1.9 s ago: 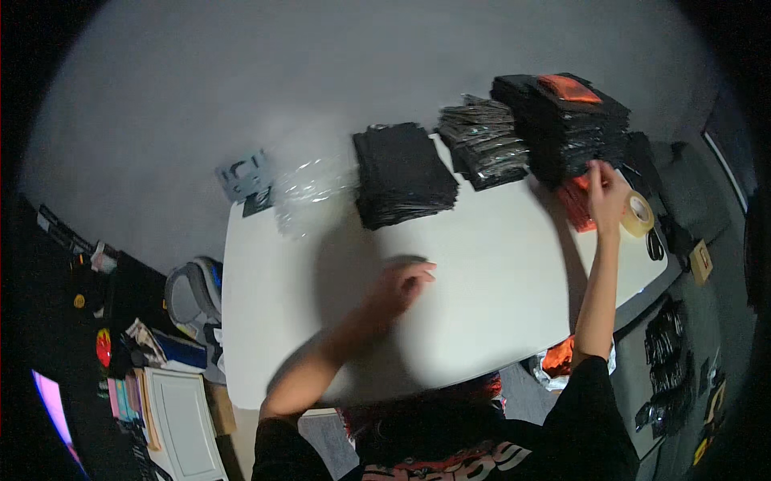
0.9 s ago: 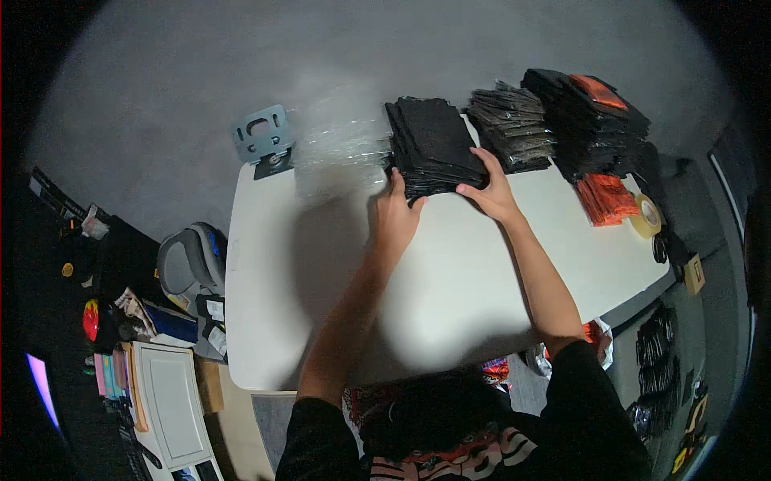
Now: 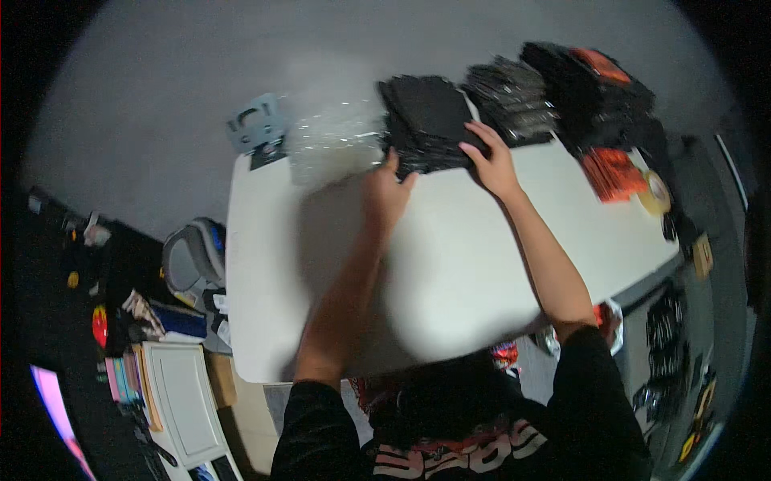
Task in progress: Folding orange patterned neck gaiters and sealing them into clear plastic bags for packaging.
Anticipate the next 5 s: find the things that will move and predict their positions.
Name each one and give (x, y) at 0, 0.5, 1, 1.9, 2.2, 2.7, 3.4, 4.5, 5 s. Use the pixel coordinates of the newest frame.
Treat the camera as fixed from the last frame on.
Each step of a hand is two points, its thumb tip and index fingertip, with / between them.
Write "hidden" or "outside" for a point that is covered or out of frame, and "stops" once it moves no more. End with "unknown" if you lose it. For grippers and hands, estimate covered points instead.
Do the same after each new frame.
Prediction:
bunch of orange neck gaiters: hidden hidden (582, 313) (631, 321) (681, 281) (635, 174) (581, 207) (595, 206) (595, 206)
left hand: (415, 176)/(390, 152) (408, 171)/(389, 145) (382, 161)/(366, 147) (382, 165)/(361, 145) (399, 165)/(380, 145) (401, 168)/(385, 147) (406, 169)/(391, 148) (493, 165)/(484, 157) (472, 93)/(479, 106)
right hand: (460, 146)/(467, 125) (629, 236)/(627, 217) (577, 315)/(593, 307) (640, 316)/(642, 313) (708, 282)/(708, 268) (676, 153)/(672, 147) (544, 225)/(570, 192) (533, 133)/(533, 146) (502, 171)/(502, 165)

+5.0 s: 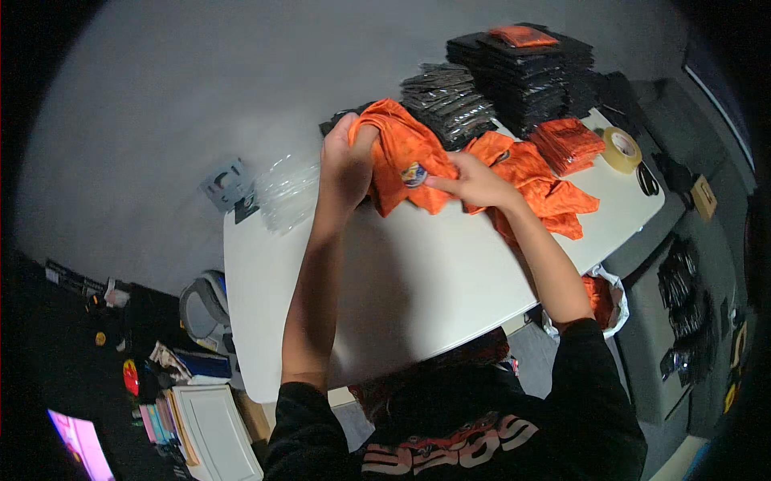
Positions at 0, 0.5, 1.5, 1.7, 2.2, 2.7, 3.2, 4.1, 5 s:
bunch of orange neck gaiters: (537, 186) (537, 169) (516, 200) stops
orange patterned neck gaiter with logo: (400, 159) (376, 271) (318, 218) (354, 225) (365, 249) (330, 217) (333, 213) (327, 307) (329, 301)
left hand: (370, 121)/(381, 130) (335, 256)/(340, 243) (211, 254)/(216, 255) (187, 289)/(212, 298) (276, 262)/(272, 259) (234, 248)/(231, 238) (242, 257)/(241, 255) (302, 341)/(298, 337) (224, 348)/(228, 356)
right hand: (430, 179)/(434, 173) (480, 165)/(487, 171) (463, 139)/(458, 140) (475, 167)/(471, 176) (443, 197)/(446, 190) (453, 133)/(449, 134) (464, 96)/(473, 91) (382, 294)/(382, 288) (457, 224)/(463, 224)

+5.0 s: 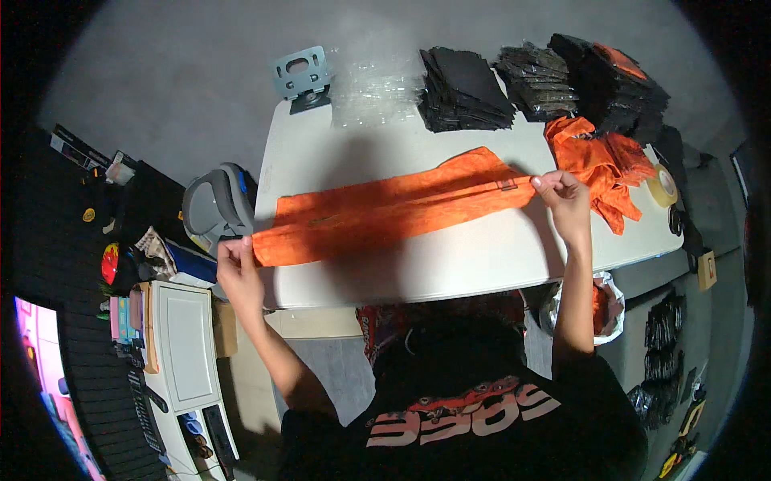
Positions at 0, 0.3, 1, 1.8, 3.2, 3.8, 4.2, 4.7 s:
orange patterned neck gaiter with logo: (395, 209) (395, 202) (399, 211) (399, 160) (409, 185) (406, 176) (411, 176) (407, 185)
left hand: (244, 238)/(244, 249) (227, 219)/(225, 212) (243, 239)/(233, 231) (188, 180)/(181, 174) (216, 197)/(221, 184) (219, 186)/(216, 172) (218, 181)/(213, 176) (212, 188)/(210, 180)
right hand: (534, 180)/(538, 182) (544, 158)/(544, 149) (542, 200)/(545, 184) (604, 118)/(600, 112) (582, 141)/(579, 136) (588, 132)/(586, 117) (585, 142)/(584, 134) (585, 148)/(582, 135)

